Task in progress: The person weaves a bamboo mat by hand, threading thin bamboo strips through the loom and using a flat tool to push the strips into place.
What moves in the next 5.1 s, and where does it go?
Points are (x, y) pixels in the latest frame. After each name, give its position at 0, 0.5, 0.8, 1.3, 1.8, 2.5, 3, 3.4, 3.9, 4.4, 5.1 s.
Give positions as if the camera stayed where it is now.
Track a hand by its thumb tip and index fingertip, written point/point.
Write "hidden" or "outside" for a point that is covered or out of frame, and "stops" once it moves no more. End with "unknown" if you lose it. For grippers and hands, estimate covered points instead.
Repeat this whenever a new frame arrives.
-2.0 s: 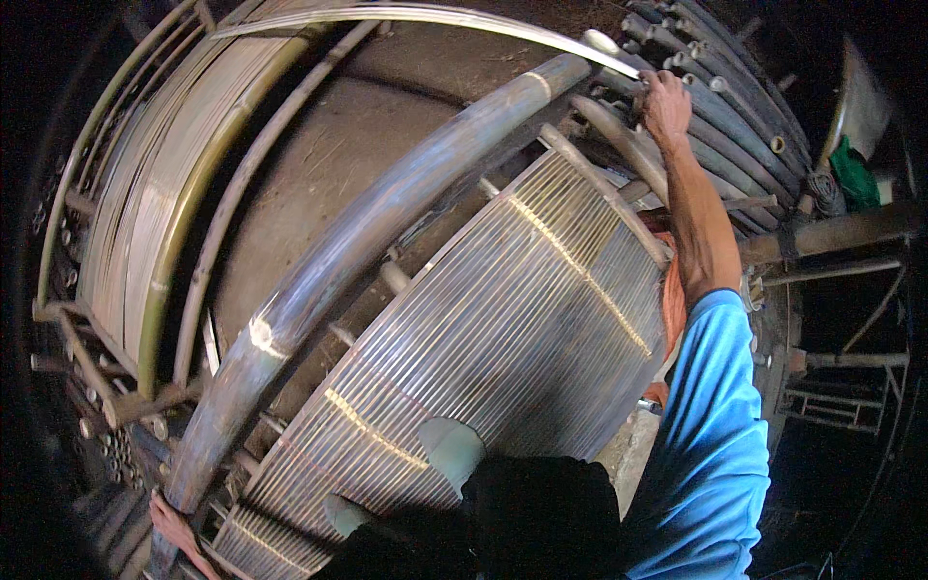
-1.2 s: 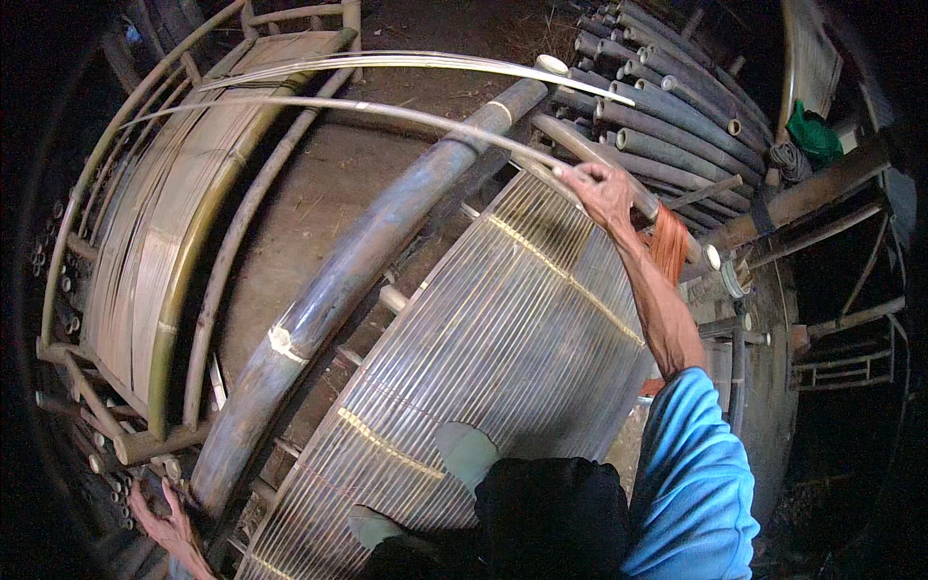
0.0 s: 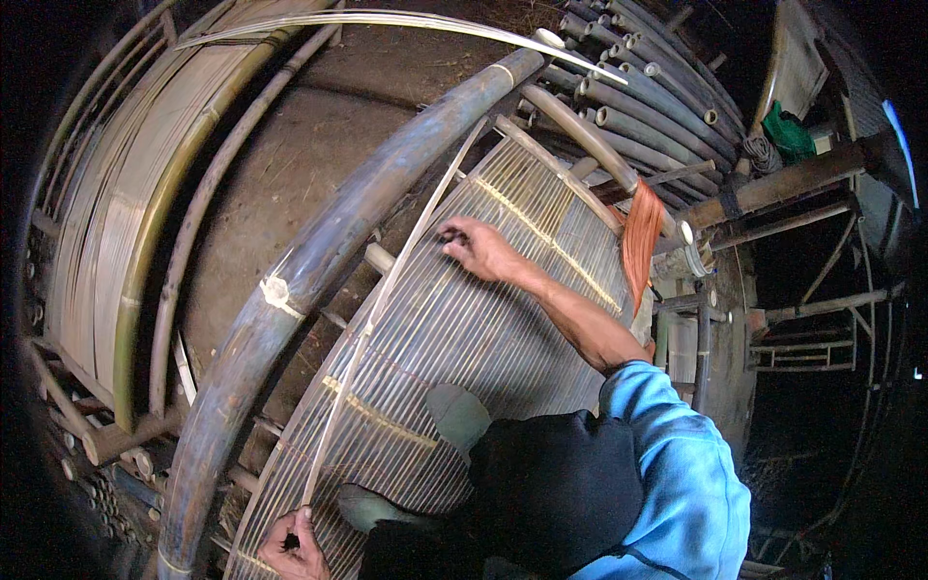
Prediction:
long thin bamboo strip: (352, 370) (363, 390) (352, 400) (362, 406) (368, 374) (366, 380) (357, 399) (351, 460) (289, 434) (249, 482) (256, 484)
left hand: (296, 508)/(300, 515) (328, 480)/(332, 494) (333, 471)/(334, 481) (340, 465)/(340, 477) (340, 460)/(343, 475) (318, 512)/(315, 515) (314, 508)/(311, 512) (323, 507)/(321, 507) (295, 448)/(282, 444) (224, 543)/(204, 552) (230, 549)/(217, 554)
right hand: (440, 249)/(437, 238) (425, 234)/(408, 237) (415, 279)/(417, 282) (419, 284)/(413, 266) (406, 398)/(400, 402) (429, 235)/(425, 243) (438, 229)/(433, 234) (457, 215)/(451, 217) (415, 237)/(424, 222) (317, 377)/(320, 355) (325, 375)/(331, 353)

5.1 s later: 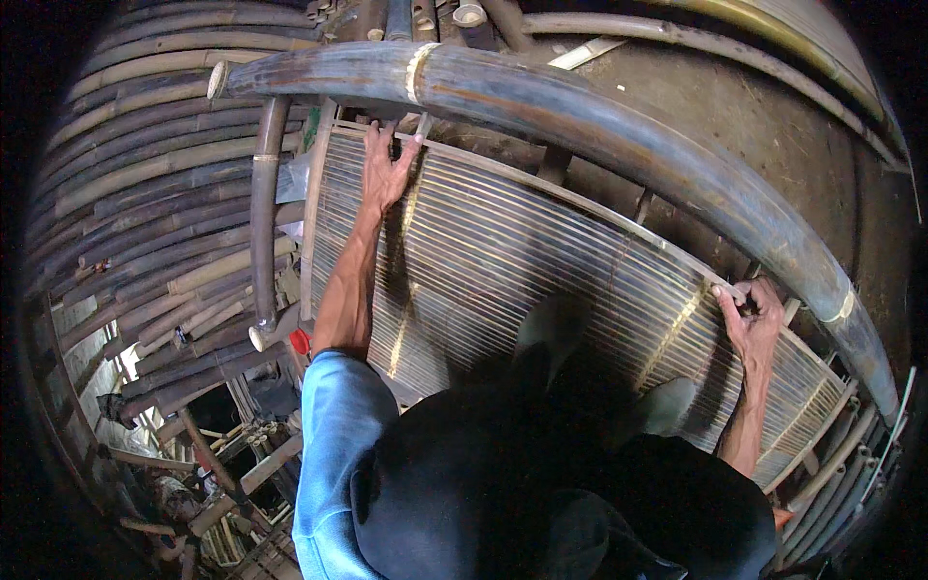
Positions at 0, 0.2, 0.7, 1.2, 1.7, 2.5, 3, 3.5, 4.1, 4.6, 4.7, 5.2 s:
long thin bamboo strip: (580, 200) (583, 204) (587, 197) (634, 228) stops
thin copper wire: hidden hidden hidden hidden hidden hidden hidden (411, 136) (378, 160) (380, 238) (372, 231) (410, 161)
left hand: (419, 140)/(393, 121) (417, 143)/(393, 123) (391, 153)/(384, 137) (392, 150)/(388, 146) (362, 190)/(361, 200) (403, 126)/(403, 118) (439, 123)/(430, 116) (390, 128)/(387, 128) (342, 173)/(335, 174) (287, 360)/(281, 363) (309, 319)/(300, 319) (401, 164)/(395, 163)
right hand: (720, 289)/(738, 294) (715, 284)/(731, 288) (733, 274)/(738, 278) (739, 338)/(753, 314) (489, 165)/(506, 161) (447, 137)/(461, 128) (449, 132)/(467, 118) (440, 137)/(448, 137) (448, 147)/(451, 142) (479, 150)/(487, 151) (491, 151)/(499, 151) (481, 160)/(484, 147)

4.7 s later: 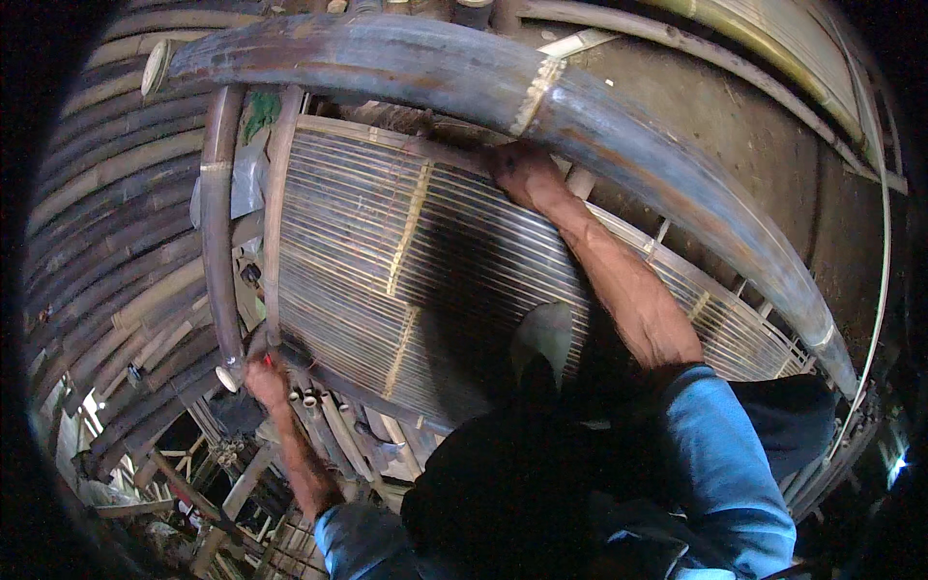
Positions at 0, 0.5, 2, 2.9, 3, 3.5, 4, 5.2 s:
thin copper wire: (334, 239) (397, 166) hidden hidden hidden hidden hidden hidden
left hand: (277, 350)/(266, 351) (387, 170)/(378, 169) (577, 225)/(560, 225) (578, 225)/(575, 206) (576, 227)/(572, 212) (458, 242)/(449, 262) (261, 235)/(229, 197) (587, 200)/(584, 184)
right hand: (489, 154)/(493, 152) (482, 166)/(482, 150) (726, 332)/(729, 331) (663, 250)/(660, 251) (662, 249)/(658, 252) (670, 256)/(663, 255) (672, 250)/(661, 248) (664, 248)/(659, 238)

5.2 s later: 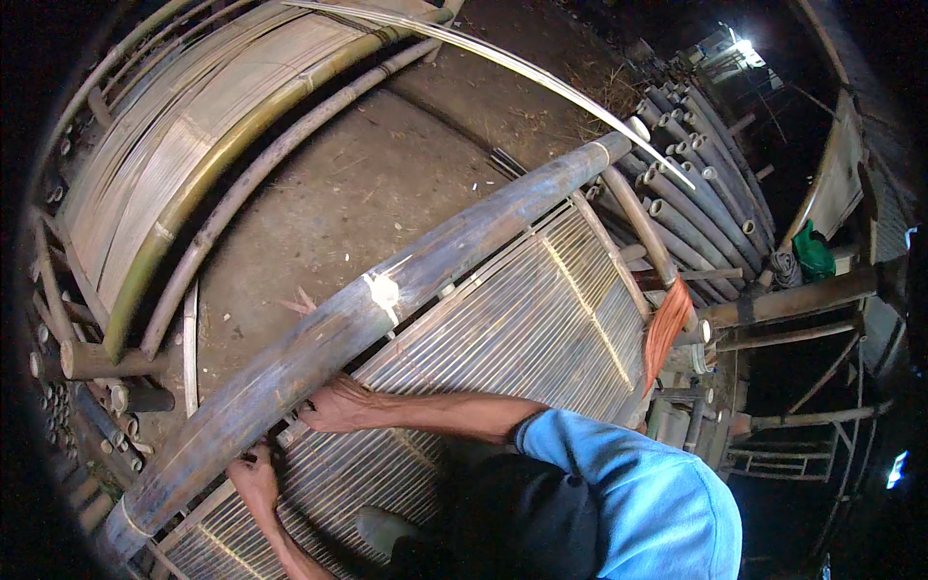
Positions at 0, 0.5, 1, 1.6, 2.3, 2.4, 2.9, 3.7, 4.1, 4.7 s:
thin copper wire: hidden (284, 473) (316, 501) (294, 562) (316, 489) (300, 476) (295, 436) (296, 482) (322, 521) (307, 448)
left hand: (256, 446)/(248, 437) (282, 513)/(271, 506) outside unknown
right hand: (302, 412)/(299, 406) (304, 432)/(304, 424) (319, 397)/(333, 391) (318, 395)/(331, 389) (328, 387)/(339, 378) (318, 395)/(328, 389) (317, 396)/(328, 387) (306, 463)/(294, 437) (321, 502)/(325, 480) (408, 326)/(420, 314)

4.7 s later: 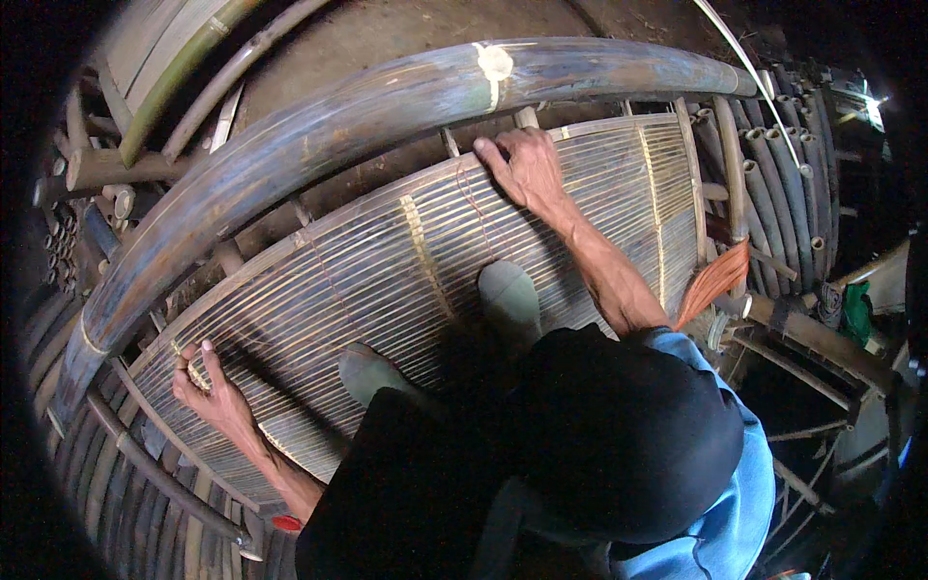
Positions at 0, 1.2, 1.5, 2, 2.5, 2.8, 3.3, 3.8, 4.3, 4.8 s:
thin copper wire: (468, 188) (392, 309) (378, 200) (446, 182) (468, 185) (450, 214) (433, 247) (393, 354) hidden hidden
left hand: (204, 347)/(193, 350) (297, 317)/(308, 325) (277, 247)/(270, 241) (432, 155)/(423, 149) (469, 191)/(467, 184) (445, 323)/(441, 325) (374, 396)/(407, 417) (344, 443)/(377, 457) (237, 356)/(230, 361) (266, 101)/(226, 129)
right hand: (483, 154)/(500, 149) (456, 311)/(447, 295) (493, 162)/(488, 159) (456, 147)/(446, 134) (487, 174)/(478, 172) (487, 147)/(485, 140) (443, 135)/(457, 149) (430, 234)/(440, 211) (443, 321)/(441, 302) (534, 288)/(540, 256)

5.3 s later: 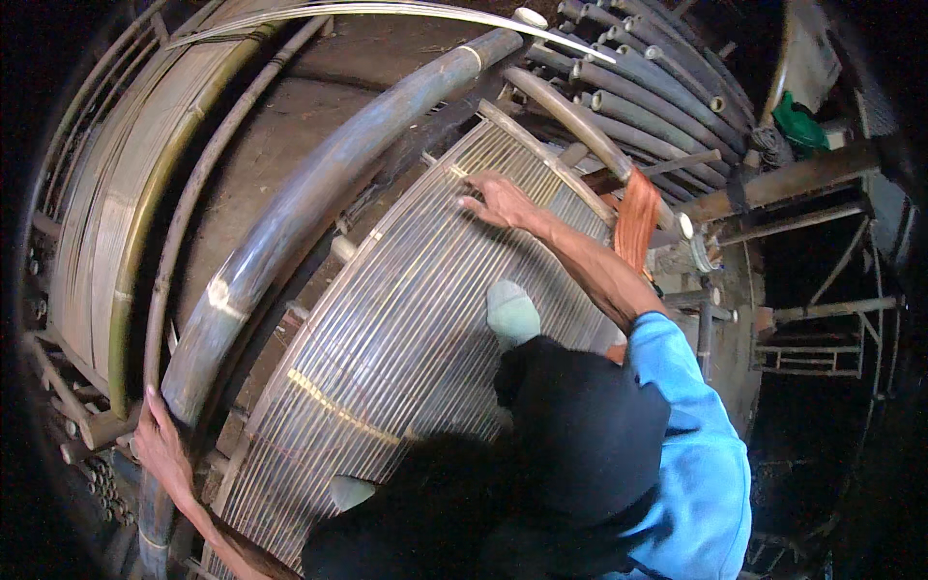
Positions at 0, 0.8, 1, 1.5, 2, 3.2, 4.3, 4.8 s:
left hand: (149, 390)/(146, 396) (371, 233)/(361, 224) (427, 221)/(410, 209) (468, 185)/(458, 201) (461, 174)/(467, 188) (589, 172)/(558, 182) (407, 181)/(397, 184) (401, 171)/(381, 175)
right hand: (461, 200)/(464, 183) (438, 188)/(447, 175) (443, 184)/(446, 178) (439, 170)/(433, 167) (572, 176)/(569, 173) (630, 179)/(621, 116) (428, 156)/(423, 158) (418, 164)/(413, 170)

